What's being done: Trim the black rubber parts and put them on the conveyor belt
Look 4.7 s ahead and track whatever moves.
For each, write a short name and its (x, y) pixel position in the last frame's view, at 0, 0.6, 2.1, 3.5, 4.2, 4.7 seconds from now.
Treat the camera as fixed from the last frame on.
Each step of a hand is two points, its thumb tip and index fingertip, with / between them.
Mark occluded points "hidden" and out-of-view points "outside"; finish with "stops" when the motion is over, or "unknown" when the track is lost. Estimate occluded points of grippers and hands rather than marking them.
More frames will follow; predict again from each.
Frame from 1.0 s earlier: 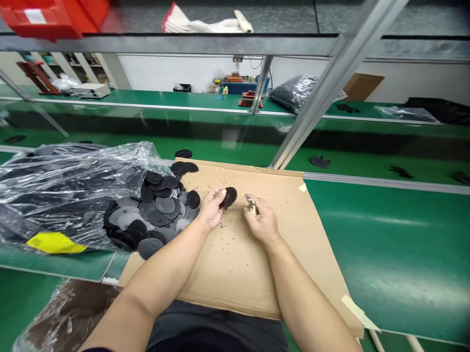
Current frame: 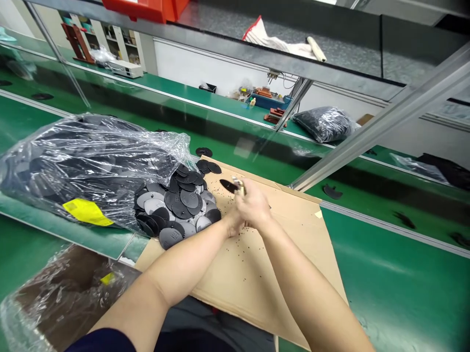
small cutting pliers with cream handles: (239, 188) (280, 219) (278, 217) (274, 227) (276, 221) (279, 228)
curved black rubber part: hidden (241, 201) (236, 206) (242, 210) (236, 204) (240, 213)
flat black rubber disc: (228, 186) (261, 217) (263, 212) (261, 213) (256, 210) (260, 217)
left hand: (257, 203)/(257, 203) (263, 211)/(256, 198) (264, 214)/(261, 205) (261, 208)/(262, 209) (262, 211)/(252, 200) (253, 217)/(251, 215)
right hand: (239, 193)/(235, 188) (270, 217)/(272, 211) (267, 214)/(264, 212) (265, 221)/(262, 216) (265, 217)/(262, 212) (270, 218)/(270, 214)

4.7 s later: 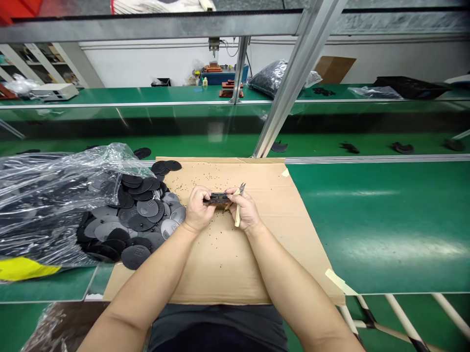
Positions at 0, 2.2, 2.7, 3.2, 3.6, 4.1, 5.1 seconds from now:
small cutting pliers with cream handles: (239, 202) (249, 196) (251, 195) (245, 194) (237, 193) (215, 201) (212, 203)
curved black rubber part: (217, 199) (182, 149) stops
curved black rubber part: (278, 147) (278, 147) (281, 144) (241, 127) (200, 192) (182, 195) (185, 197)
right hand: (228, 196)/(229, 192) (246, 188)/(245, 188) (244, 190)/(243, 191) (238, 187)/(245, 181) (229, 186)/(234, 179) (211, 206)/(210, 190) (210, 207)/(209, 195)

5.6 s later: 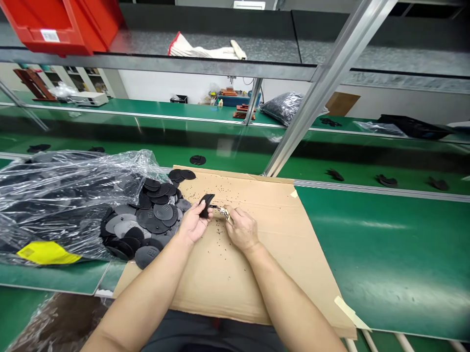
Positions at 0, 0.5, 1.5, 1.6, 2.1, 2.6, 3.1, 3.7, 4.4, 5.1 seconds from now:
small cutting pliers with cream handles: (223, 212) (228, 213) (219, 222) (219, 222) (219, 222) (208, 230) (192, 233) (235, 211) (241, 211) (233, 210)
curved black rubber part: (206, 205) (205, 203) (216, 213) (218, 213) (219, 213) (172, 193) (166, 193) (211, 202) (214, 205) (216, 207)
flat black rubber disc: hidden hidden hidden hidden hidden (185, 244) (185, 242) (219, 206) (223, 208) (219, 206)
left hand: (206, 203)/(205, 200) (204, 198)/(201, 196) (212, 202)/(212, 203) (212, 203)/(212, 203) (212, 202)/(210, 201) (185, 189)/(182, 196) (184, 190)/(182, 194) (217, 207)/(212, 198) (219, 209)/(213, 197) (219, 210)/(216, 201)
right hand: (229, 217)/(224, 206) (226, 218)/(223, 207) (219, 227)/(214, 214) (219, 227)/(214, 214) (223, 227)/(214, 216) (204, 235)/(203, 233) (188, 243)/(188, 233) (222, 207)/(227, 206) (229, 204)/(232, 205) (221, 207)/(223, 206)

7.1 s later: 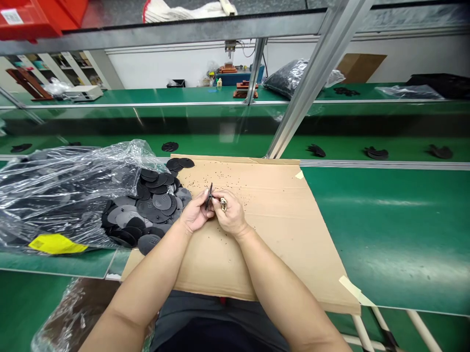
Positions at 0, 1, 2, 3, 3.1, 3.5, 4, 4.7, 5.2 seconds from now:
small cutting pliers with cream handles: (222, 203) (243, 193) (232, 196) (225, 198) (225, 198) (225, 199) (221, 194) stops
curved black rubber part: (210, 197) (214, 150) (199, 149) stops
flat black rubber disc: (211, 196) (211, 151) hidden hidden hidden hidden hidden hidden hidden
left hand: (209, 190)/(214, 189) (214, 153)/(209, 146) (229, 204)/(227, 190) (222, 195)/(225, 192) stops
right hand: (213, 201)/(210, 196) (237, 185)/(236, 183) (220, 195)/(221, 193) (215, 199)/(216, 196) (215, 198)/(215, 196) stops

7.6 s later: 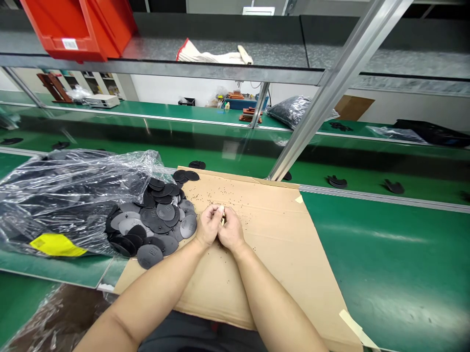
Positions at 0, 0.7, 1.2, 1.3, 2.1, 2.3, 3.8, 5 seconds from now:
small cutting pliers with cream handles: (222, 217) (222, 212) (223, 217) (222, 216) (221, 215) (221, 215) (220, 216) (228, 199)
right hand: (216, 215)/(215, 212) (217, 217)/(215, 213) (216, 215)/(215, 214) (215, 215)/(216, 214) (215, 217)/(215, 213) (215, 217)/(216, 214) (214, 218)/(215, 215) (223, 203)/(221, 196)

